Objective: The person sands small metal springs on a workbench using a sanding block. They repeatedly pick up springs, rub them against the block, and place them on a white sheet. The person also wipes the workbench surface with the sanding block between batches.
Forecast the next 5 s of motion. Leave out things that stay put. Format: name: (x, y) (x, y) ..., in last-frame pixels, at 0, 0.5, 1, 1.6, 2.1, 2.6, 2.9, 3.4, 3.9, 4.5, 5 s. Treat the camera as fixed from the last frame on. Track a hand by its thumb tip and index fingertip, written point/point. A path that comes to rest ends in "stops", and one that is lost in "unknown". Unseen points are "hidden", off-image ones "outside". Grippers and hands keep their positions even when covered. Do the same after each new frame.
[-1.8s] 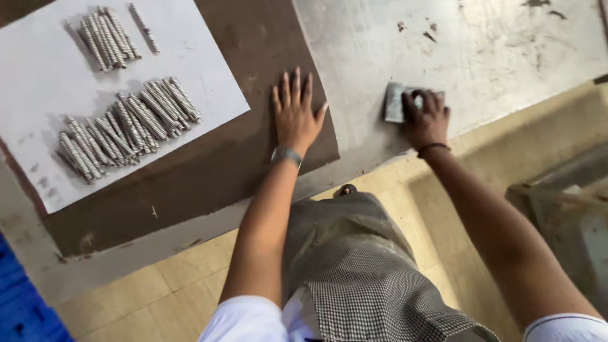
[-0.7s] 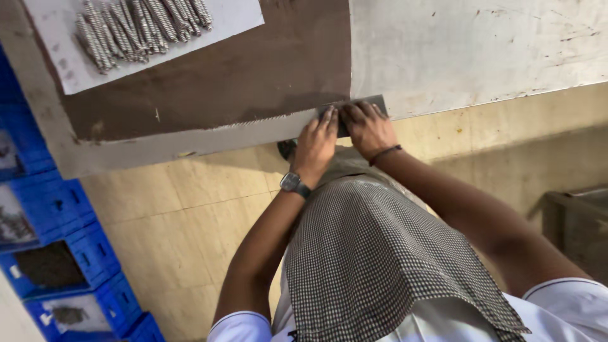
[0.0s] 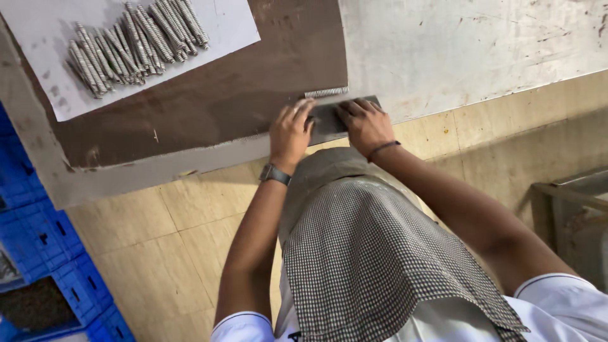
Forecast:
flat metal scraper: (344, 119) (404, 100) (401, 100) (402, 100) (395, 100) (382, 103) (358, 108) (348, 112) (350, 97) (360, 111) (355, 102)
striped spring-like roll: (326, 92) (328, 92) (320, 101) (320, 82) (314, 65) (357, 4) hidden hidden hidden hidden hidden
left hand: (310, 119)/(314, 102) (331, 110)/(318, 83) (350, 138)/(334, 100) (318, 63)/(304, 41) (318, 61)/(318, 63) outside (345, 140)/(340, 106) (331, 127)/(334, 108) (337, 113)/(341, 93) (328, 86)/(326, 79) (335, 124)/(336, 98)
right hand: (350, 123)/(339, 106) (409, 104)/(399, 88) (403, 108)/(397, 88) (404, 106)/(397, 88) (397, 110)/(391, 88) (382, 111)/(371, 97) (355, 112)/(347, 100) (353, 118)/(342, 104) (356, 102)/(346, 91) (371, 113)/(361, 99) (352, 110)/(344, 96)

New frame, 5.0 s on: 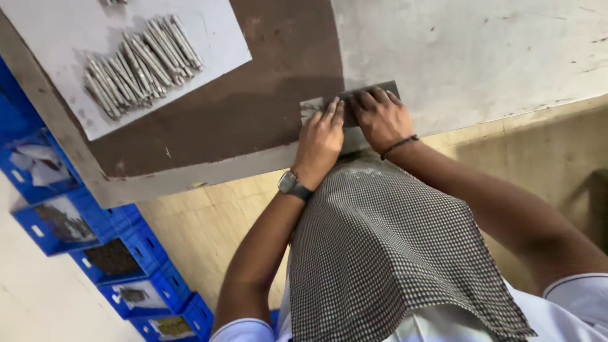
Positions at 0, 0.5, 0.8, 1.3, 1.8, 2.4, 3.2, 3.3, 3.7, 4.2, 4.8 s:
flat metal scraper: (363, 104) (349, 95) (347, 91) (365, 89) (340, 71) (374, 70) (338, 51) (333, 36) (418, 58) (414, 50) (429, 49)
striped spring-like roll: hidden hidden hidden hidden (328, 110) (328, 110) (328, 110) (328, 110) (328, 110) (316, 107) (298, 81)
striped spring-like roll: hidden (325, 79) (323, 75) hidden hidden (325, 91) stops
striped spring-like roll: hidden hidden hidden hidden (322, 55) (318, 60) (322, 75) stops
striped spring-like roll: hidden hidden hidden hidden hidden hidden (316, 19) (314, 19) (319, 51) stops
left hand: (340, 129)/(340, 102) (331, 116)/(335, 94) (314, 90)/(322, 71) (337, 115)/(337, 87) (321, 94)/(325, 71) (331, 89)/(331, 63) (298, 58)/(302, 26) (294, 35)/(305, 14) (309, 67)/(306, 53) (310, 113)/(308, 105) (295, 85)/(307, 81)
right hand: (360, 112)/(352, 96) (351, 106)/(342, 89) (351, 92)/(339, 80) (365, 92)/(356, 78) (346, 80)/(334, 64) (376, 71)/(367, 59) (338, 48)/(327, 34) (332, 42)/(322, 31) (416, 58)/(408, 48) (413, 70)/(406, 40) (425, 53)/(423, 38)

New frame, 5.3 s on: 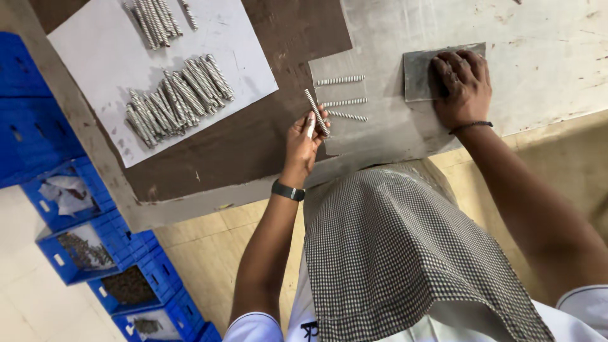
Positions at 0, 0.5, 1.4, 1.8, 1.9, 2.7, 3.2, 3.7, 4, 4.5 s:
flat metal scraper: (444, 72) (437, 74) (438, 71) (368, 45) (360, 58) (343, 115) (414, 80) (393, 67) (377, 63) (355, 73)
striped spring-like roll: (316, 112) (311, 121) (332, 138) (327, 130) (326, 129) (296, 124) hidden hidden hidden hidden
striped spring-like roll: (347, 116) (347, 116) (347, 116) (347, 116) (347, 116) (293, 123) hidden hidden hidden hidden
striped spring-like roll: (344, 103) (344, 103) (344, 103) (344, 103) (344, 103) (296, 120) hidden hidden hidden hidden
striped spring-like roll: (340, 80) (340, 80) (340, 80) (340, 80) (340, 80) (296, 116) hidden hidden hidden hidden
left hand: (312, 115)/(322, 110) (302, 121)/(311, 116) (339, 128)/(340, 127) (333, 127)/(339, 124) (328, 121)/(337, 118) (305, 114)/(302, 107) (190, 85)/(168, 72) (348, 117)/(336, 83) (361, 88)/(354, 63) (340, 94)/(336, 72)
right hand: (437, 75)/(435, 62) (432, 80)/(429, 64) (438, 72)/(431, 61) (366, 55)/(361, 14) (358, 68)/(352, 31) (356, 114)/(360, 98) (435, 82)/(434, 78) (409, 82)/(380, 67) (378, 69)/(363, 58) (359, 81)/(344, 67)

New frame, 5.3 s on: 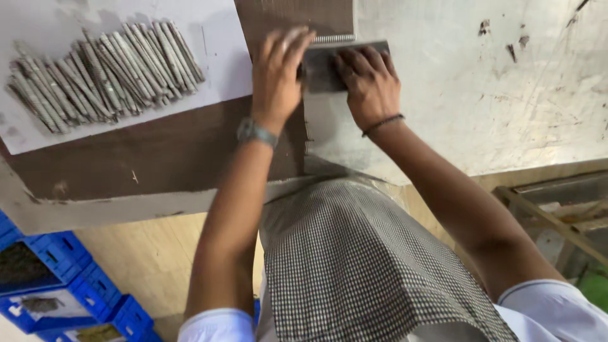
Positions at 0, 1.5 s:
flat metal scraper: (346, 66) (341, 47)
left hand: (296, 63)/(313, 36) (315, 66)/(322, 39)
right hand: (347, 68)/(331, 51) (343, 50)/(331, 32)

